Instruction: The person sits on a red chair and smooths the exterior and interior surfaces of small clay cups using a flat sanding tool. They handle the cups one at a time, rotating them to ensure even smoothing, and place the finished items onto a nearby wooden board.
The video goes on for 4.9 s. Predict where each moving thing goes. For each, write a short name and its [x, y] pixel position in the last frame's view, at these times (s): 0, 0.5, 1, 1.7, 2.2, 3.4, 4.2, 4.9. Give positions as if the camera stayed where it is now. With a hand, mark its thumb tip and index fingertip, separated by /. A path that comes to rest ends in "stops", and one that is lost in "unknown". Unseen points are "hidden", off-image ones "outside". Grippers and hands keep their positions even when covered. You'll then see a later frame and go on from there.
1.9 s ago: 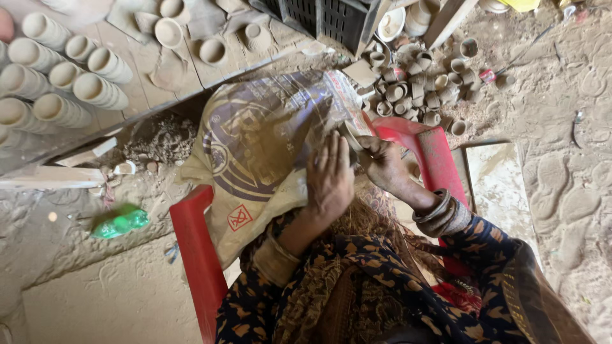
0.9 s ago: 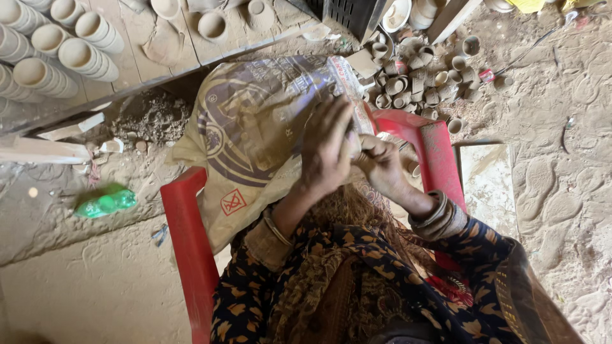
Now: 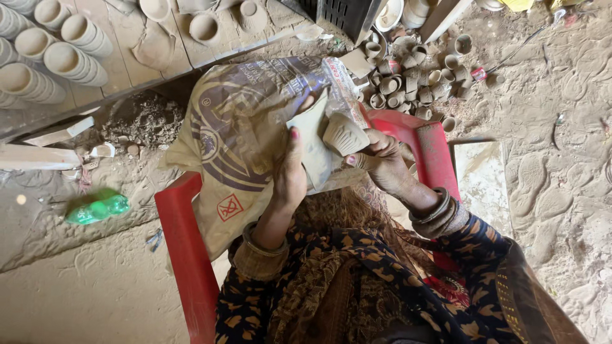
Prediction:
grey sandpaper sheet: [312, 141] [333, 175] [333, 163] [319, 153] [224, 129] [238, 159] [229, 173] [227, 159]
small ribbed clay cup: [344, 135] [331, 166] [321, 158] [356, 144] [363, 98] [101, 25] [69, 38] [69, 38]
left hand: [291, 129]/[309, 100] [315, 136]/[345, 136] [301, 123]/[334, 132] [288, 129]/[313, 109] [180, 109]/[204, 95] [209, 142]/[229, 140] [197, 160]/[213, 148] [194, 144]/[217, 137]
right hand: [350, 160]/[348, 143] [337, 188]/[328, 180] [344, 167]/[341, 153] [367, 157]/[358, 139] [381, 98]/[354, 103] [111, 42]/[110, 34] [88, 58]/[66, 36] outside

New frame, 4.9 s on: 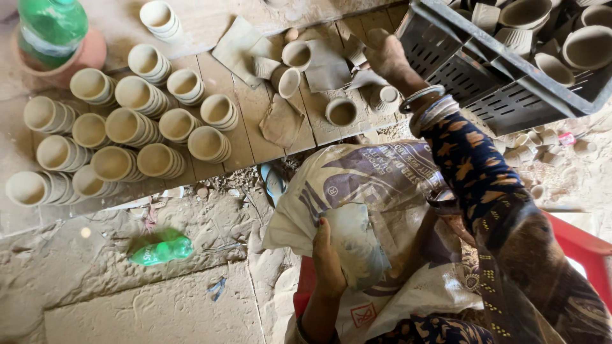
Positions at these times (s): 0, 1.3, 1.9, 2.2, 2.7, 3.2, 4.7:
grey sandpaper sheet: [356, 245] [349, 228] [345, 228] [348, 230] [353, 229] [344, 225] [515, 279]
small ribbed clay cup: [357, 50] [471, 121] [430, 172] [425, 197] [462, 212] [492, 202] [536, 270]
left hand: [321, 221]/[341, 214] [323, 204]/[344, 197] [318, 208]/[336, 199] [321, 208]/[338, 199] [325, 206]/[341, 199] [320, 203]/[340, 195] [540, 245]/[536, 234]
right hand: [369, 50]/[368, 36] [467, 129]/[462, 126] [430, 202]/[441, 187] [429, 223]/[437, 209] [478, 244]/[473, 185] [494, 167]/[462, 197] [520, 274]/[544, 244]

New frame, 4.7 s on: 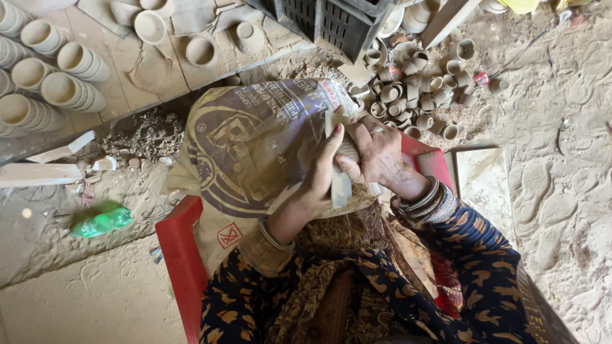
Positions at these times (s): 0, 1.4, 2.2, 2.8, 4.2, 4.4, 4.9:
grey sandpaper sheet: [337, 162] [350, 165] [331, 156] [337, 162] [339, 159] [332, 156] [339, 154]
small ribbed clay cup: [348, 148] [356, 165] [341, 153] [349, 169] [352, 164] [339, 167] [340, 175]
left hand: [337, 123]/[354, 120] [336, 145]/[342, 127] [324, 133]/[330, 113] [334, 138]/[339, 121] [337, 137]/[347, 118] [339, 125]/[357, 120] [335, 124]/[357, 116]
right hand: [337, 156]/[354, 125] [336, 163]/[332, 138] [336, 152]/[334, 141] [341, 159]/[334, 152] [346, 156]/[343, 149] [343, 159]/[341, 144] [344, 167]/[336, 155]

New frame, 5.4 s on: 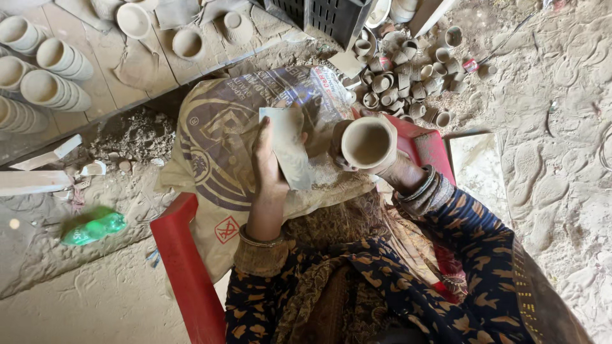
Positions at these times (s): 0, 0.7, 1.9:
grey sandpaper sheet: [289, 146] [314, 153] [269, 167]
small ribbed clay cup: [368, 143] [349, 152] [356, 131]
left hand: [264, 125]/[281, 107] [352, 168]/[351, 154] [268, 159]/[270, 144]
right hand: [369, 127]/[350, 124] [347, 136]/[341, 126] [371, 101]/[338, 114]

